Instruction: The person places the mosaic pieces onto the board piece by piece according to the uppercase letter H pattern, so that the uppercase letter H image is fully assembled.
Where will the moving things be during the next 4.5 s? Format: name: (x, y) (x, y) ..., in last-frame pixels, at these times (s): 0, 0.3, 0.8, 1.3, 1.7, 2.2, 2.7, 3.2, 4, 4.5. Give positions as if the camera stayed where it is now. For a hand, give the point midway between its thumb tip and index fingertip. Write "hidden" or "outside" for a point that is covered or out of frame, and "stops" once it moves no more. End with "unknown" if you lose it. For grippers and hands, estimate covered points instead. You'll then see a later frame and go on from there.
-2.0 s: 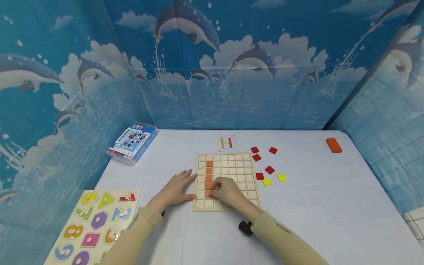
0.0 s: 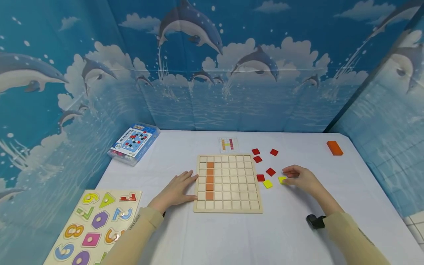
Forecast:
yellow square tile: (282, 180) (282, 180) (283, 179) (283, 179) (284, 179) (258, 172) (224, 173) (218, 179) stops
right hand: (289, 176) (288, 177) (288, 178) (288, 181) (289, 180) (263, 172) (230, 173) (225, 177) (227, 176) (253, 171)

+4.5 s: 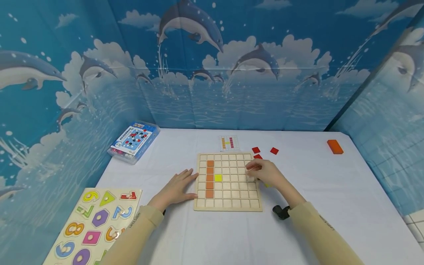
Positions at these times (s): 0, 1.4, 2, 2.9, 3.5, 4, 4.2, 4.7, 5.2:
yellow square tile: (268, 182) (268, 182) (267, 182) (267, 182) (270, 184) (258, 178) (247, 176) (229, 176) (226, 178)
right hand: (253, 170) (274, 178) (273, 180) (273, 183) (276, 186) (264, 179) (253, 177) (236, 175) (232, 176)

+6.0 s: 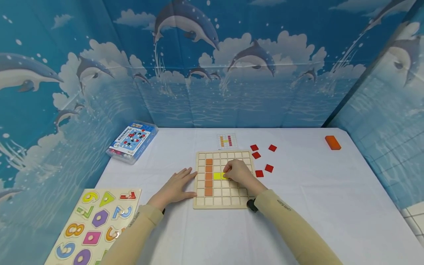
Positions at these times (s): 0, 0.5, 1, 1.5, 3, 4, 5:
red square tile: (259, 174) (259, 174) (259, 174) (259, 174) (261, 174) (234, 157) (231, 161)
right hand: (231, 175) (244, 166) (266, 168) (266, 170) (266, 175) (239, 156) (237, 160)

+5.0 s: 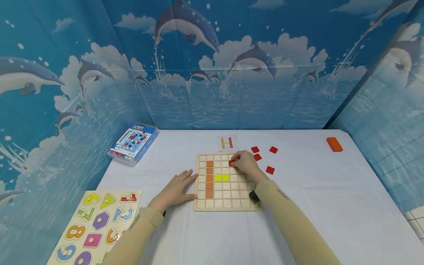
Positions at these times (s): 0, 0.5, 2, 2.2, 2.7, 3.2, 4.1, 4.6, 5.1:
red square tile: (270, 170) (270, 170) (270, 170) (270, 170) (269, 169) (271, 168) (254, 162) (234, 163) (233, 169)
right hand: (238, 162) (253, 160) (276, 165) (275, 166) (274, 167) (274, 170) (258, 162) (240, 163) (238, 166)

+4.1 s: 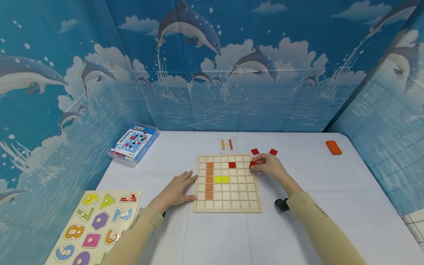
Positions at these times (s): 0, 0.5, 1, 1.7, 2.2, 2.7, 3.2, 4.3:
red square tile: (254, 163) (234, 164) (233, 171) stops
right hand: (258, 164) (240, 164) (238, 168) (240, 170) (239, 171) (243, 166) (264, 151) (281, 149)

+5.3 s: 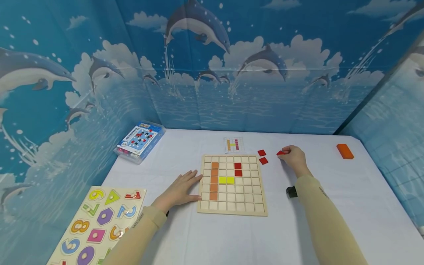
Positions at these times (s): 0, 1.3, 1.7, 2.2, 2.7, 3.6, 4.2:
red square tile: (282, 153) (264, 159) (249, 171) (242, 178) (241, 179) stops
right hand: (288, 154) (269, 160) (256, 168) (248, 175) (247, 177) (246, 180) (255, 165)

